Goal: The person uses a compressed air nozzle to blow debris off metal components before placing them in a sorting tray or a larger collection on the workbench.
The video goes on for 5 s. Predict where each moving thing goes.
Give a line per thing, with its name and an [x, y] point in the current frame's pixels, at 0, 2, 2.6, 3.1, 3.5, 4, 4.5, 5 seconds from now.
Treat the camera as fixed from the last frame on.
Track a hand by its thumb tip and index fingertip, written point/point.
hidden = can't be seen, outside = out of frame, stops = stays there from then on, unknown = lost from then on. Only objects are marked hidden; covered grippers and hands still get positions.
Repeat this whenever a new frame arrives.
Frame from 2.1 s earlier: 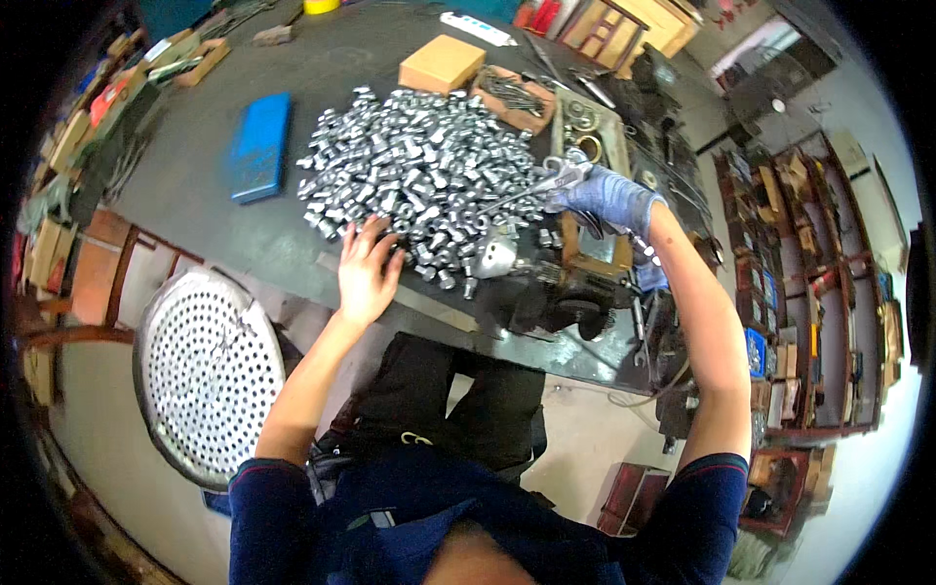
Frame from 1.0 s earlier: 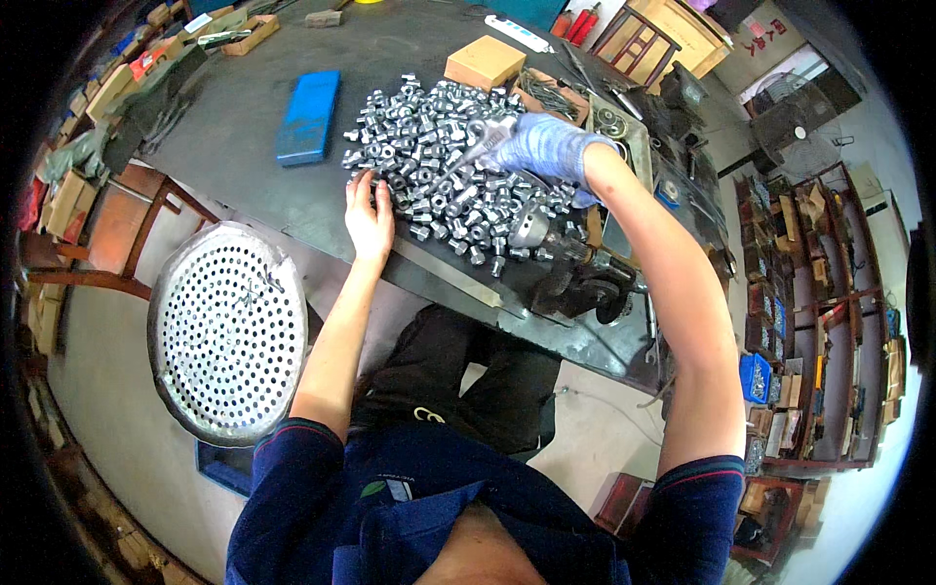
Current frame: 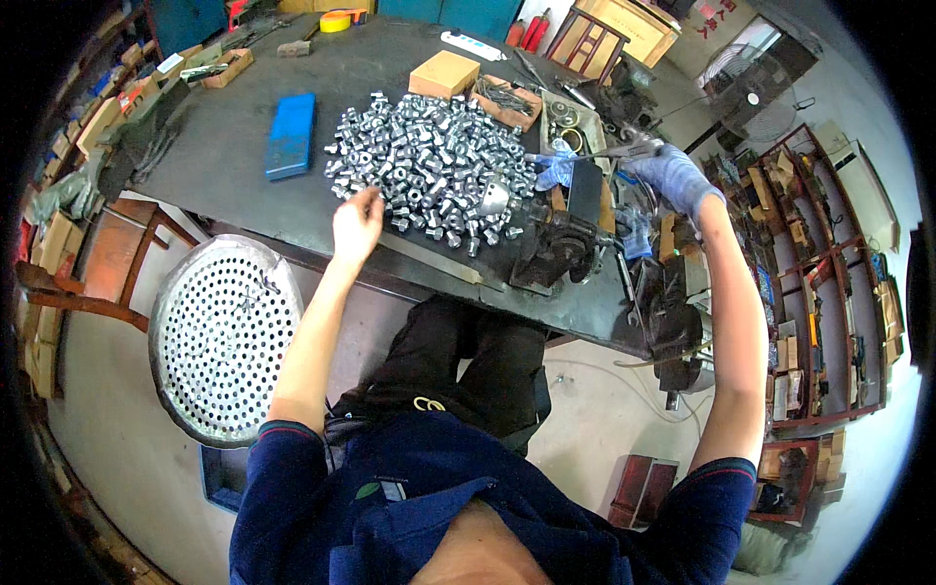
silver air blow gun: [632, 149] [455, 368] stops
metal hand crank: [624, 281] [619, 239] [620, 245] [618, 242] [607, 270] [626, 254] [623, 242] [622, 274]
small silver metal fitting: [374, 192] [470, 192] stops
left hand: [378, 201]/[376, 193] [476, 190]/[479, 188] [475, 191]/[480, 188] [472, 199]/[478, 188] [475, 204]/[481, 186] [478, 204]/[482, 190] [475, 199]/[481, 186] [472, 193]/[473, 190]
right hand: [622, 172]/[619, 162] [657, 215]/[638, 211] [644, 213]/[630, 209] [640, 208]/[627, 206] [631, 258]/[614, 259] [674, 220]/[655, 231] [662, 210]/[645, 218] [649, 271]/[627, 280]

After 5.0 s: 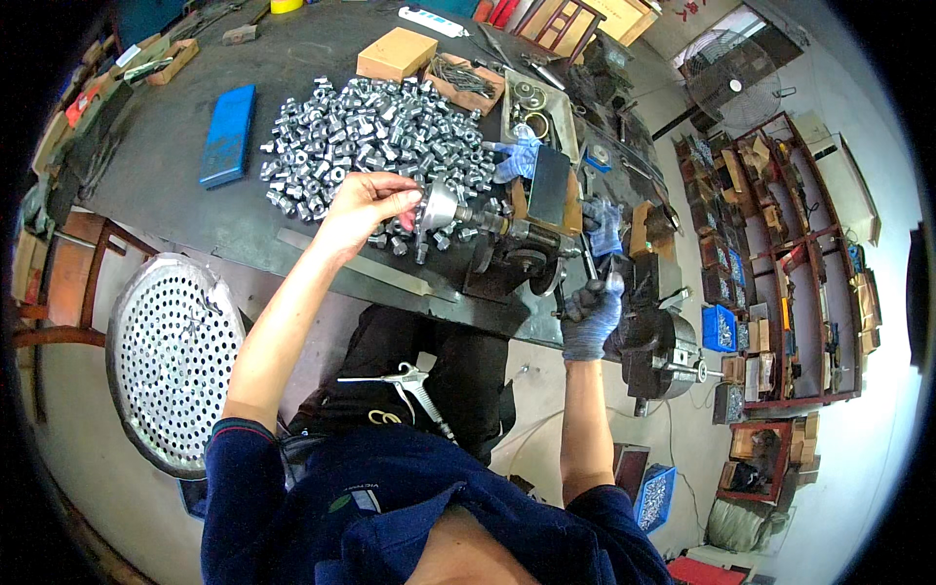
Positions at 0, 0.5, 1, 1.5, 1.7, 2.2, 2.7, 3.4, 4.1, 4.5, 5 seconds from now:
metal hand crank: [591, 278] [579, 239] [588, 279] [586, 274] [585, 272] [585, 271] [586, 273] [586, 271] [587, 277] [588, 246] [576, 269]
small silver metal fitting: [420, 202] [412, 202] [381, 206] [164, 342] [166, 354] stops
small silver metal fitting: hidden hidden hidden hidden hidden hidden [372, 211] [419, 200] stops
left hand: [417, 198]/[420, 192] [412, 195]/[414, 193] [398, 200]/[402, 198] [186, 336]/[178, 328] [176, 347]/[167, 336] [387, 234]/[378, 216] [371, 228]/[370, 215] [410, 208]/[420, 195] [420, 212]/[433, 194] stops
right hand: [621, 277]/[596, 286] [607, 208]/[592, 210] [638, 274]/[624, 262] [608, 275]/[593, 288] [606, 276]/[588, 285] [605, 275]/[584, 285] [605, 276]/[584, 285] [607, 275]/[585, 283] [632, 271]/[609, 284] [639, 210]/[619, 215] [589, 257]/[577, 246]

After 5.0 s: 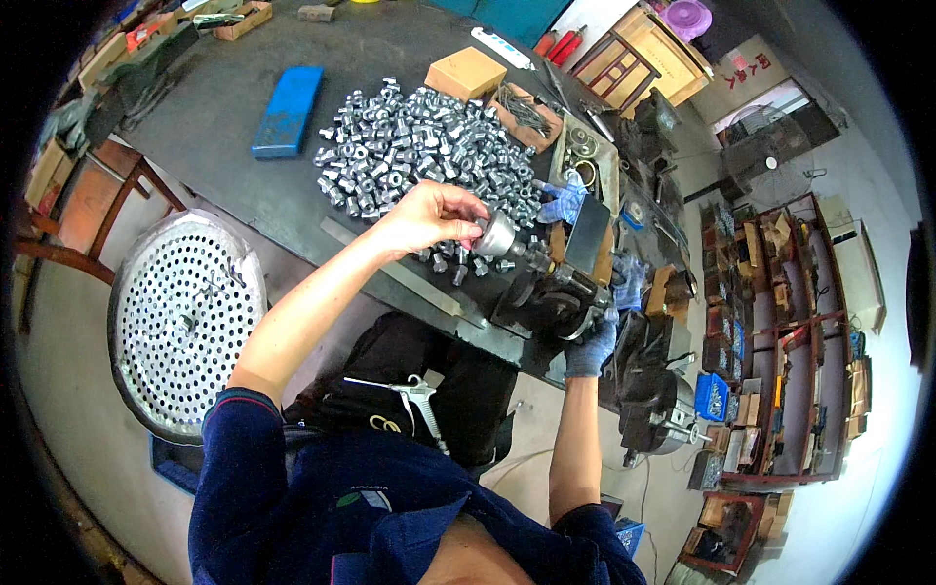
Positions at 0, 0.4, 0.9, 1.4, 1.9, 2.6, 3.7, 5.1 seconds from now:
metal hand crank: [595, 317] [597, 302] [606, 329] [612, 290] [606, 322] [604, 318] [614, 303] [597, 307]
small silver metal fitting: [480, 227] [479, 223] [473, 221] [287, 243] hidden hidden hidden hidden
small silver metal fitting: hidden hidden hidden hidden [404, 234] [406, 232] [479, 227] [464, 219]
left hand: [478, 233]/[485, 220] [480, 225]/[483, 219] [470, 215]/[471, 219] [282, 242]/[285, 236] [246, 261]/[246, 240] [410, 242]/[409, 228] [478, 228]/[484, 222] [455, 211]/[455, 216]
right hand: [609, 308]/[600, 295] [612, 283]/[599, 275] [649, 334]/[628, 339] [657, 274]/[642, 270] [624, 335]/[605, 339] [617, 324]/[597, 332] [674, 284]/[651, 288] [620, 292]/[610, 281]

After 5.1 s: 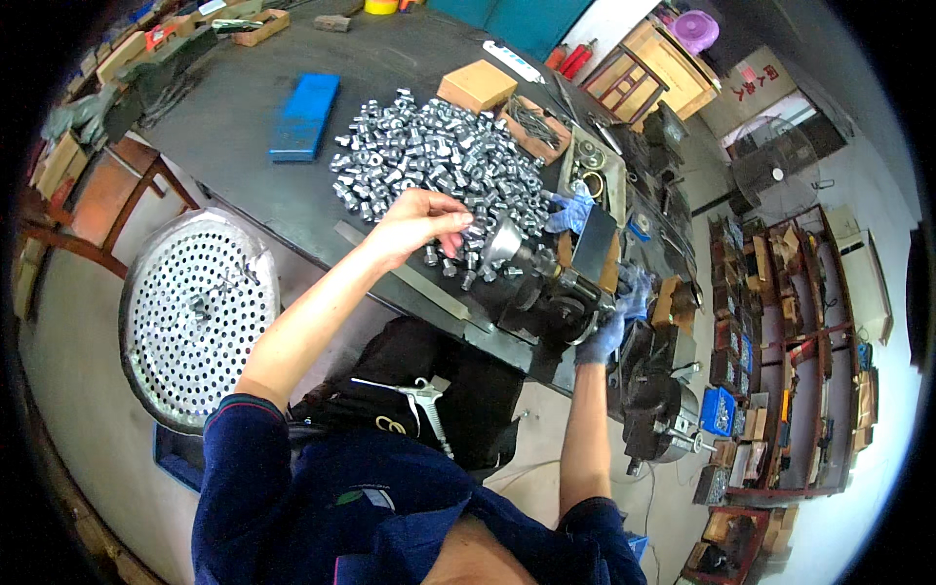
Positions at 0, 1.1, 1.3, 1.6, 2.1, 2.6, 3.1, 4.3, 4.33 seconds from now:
small silver metal fitting: hidden [364, 205] [364, 204] [389, 218] [488, 233] [486, 235] [482, 234] [487, 228] [488, 228]
left hand: [465, 218]/[465, 223] [366, 223]/[361, 206] [364, 221]/[361, 207] [380, 213]/[391, 208] [481, 231]/[487, 228] [483, 231]/[486, 236] [475, 245]/[489, 229] [490, 224]/[491, 223] [492, 224]/[492, 223]
right hand: [626, 303]/[616, 292] [622, 331]/[603, 336] [622, 331]/[604, 338] [622, 331]/[602, 336] [624, 336]/[604, 339] [628, 339]/[606, 343] [671, 318]/[645, 325] [624, 335]/[604, 340] [630, 339]/[609, 344]

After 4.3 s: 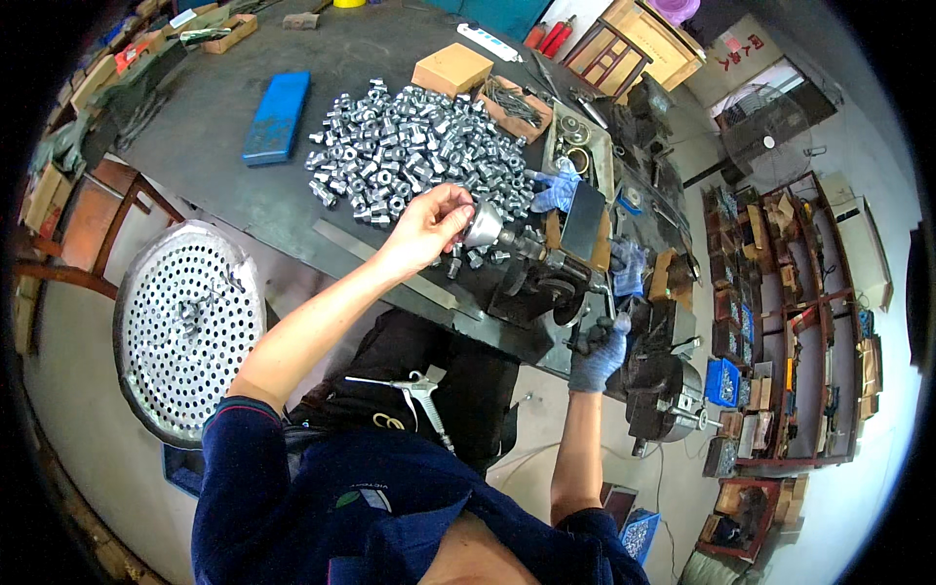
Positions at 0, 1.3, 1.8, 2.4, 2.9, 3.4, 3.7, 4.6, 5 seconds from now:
metal hand crank: [608, 306] [609, 306] [612, 285] [608, 305] [606, 310] [608, 311] [609, 314] [615, 284] [598, 295]
small silver metal fitting: [469, 214] [456, 210] [193, 289] hidden hidden hidden hidden hidden hidden
small silver metal fitting: hidden hidden [325, 197] [331, 197] [412, 220] [472, 220] stops
left hand: [473, 209]/[474, 209] [451, 200]/[455, 205] [205, 289]/[201, 286] [331, 211]/[330, 192] [404, 221]/[413, 211] [467, 213]/[474, 214] [467, 215]/[474, 220] [461, 234]/[473, 213] [463, 232]/[474, 212]
right hand: [627, 319]/[606, 325] [626, 316]/[608, 309] [667, 275]/[647, 275] [620, 322]/[605, 327] [623, 321]/[603, 325] [623, 322]/[603, 324] [625, 323]/[604, 328] [668, 260]/[646, 262] [607, 283]/[598, 272]

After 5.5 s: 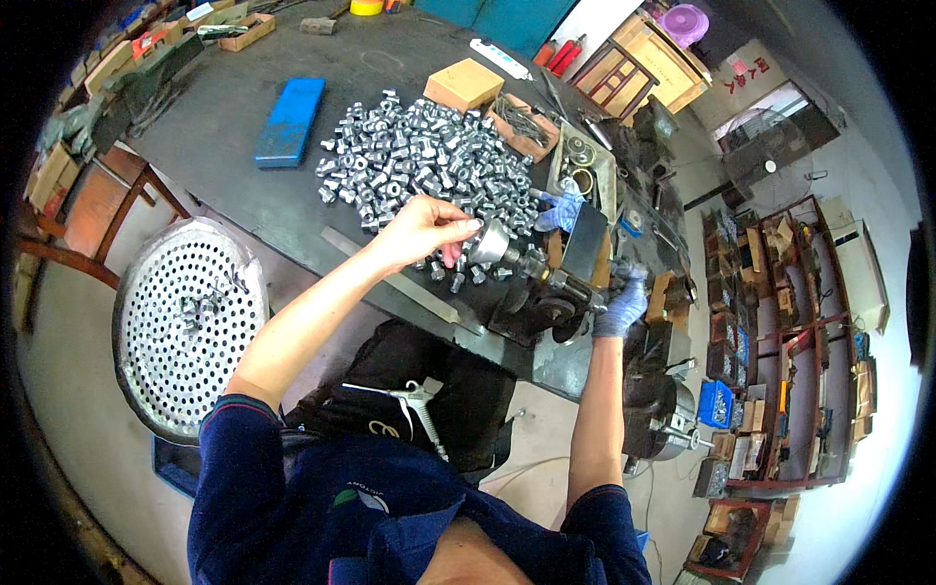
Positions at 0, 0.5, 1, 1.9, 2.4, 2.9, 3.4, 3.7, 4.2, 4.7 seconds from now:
metal hand crank: [607, 300] [606, 326] [615, 322] [600, 327] [600, 327] [613, 328] [610, 328] [609, 326] [612, 321] [594, 313]
small silver metal fitting: [475, 233] [474, 232] [226, 288] hidden hidden hidden hidden hidden hidden hidden
small silver metal fitting: hidden [327, 195] [327, 195] [324, 190] [472, 234] stops
left hand: [478, 227]/[475, 238] [470, 222]/[468, 233] [226, 287]/[226, 292] [331, 202]/[331, 191] [469, 229]/[474, 225] [462, 231]/[468, 230] [468, 231]/[476, 230] [468, 225]/[472, 232] [466, 245]/[477, 228] [467, 247]/[475, 228]
right hand: [640, 272]/[630, 269] [620, 332]/[601, 331] [669, 315]/[649, 318] [614, 330]/[595, 337] [615, 333]/[596, 335] [626, 342]/[604, 345] [627, 341]/[606, 344] [630, 340]/[605, 344] [670, 306]/[644, 312] [614, 295]/[600, 289]

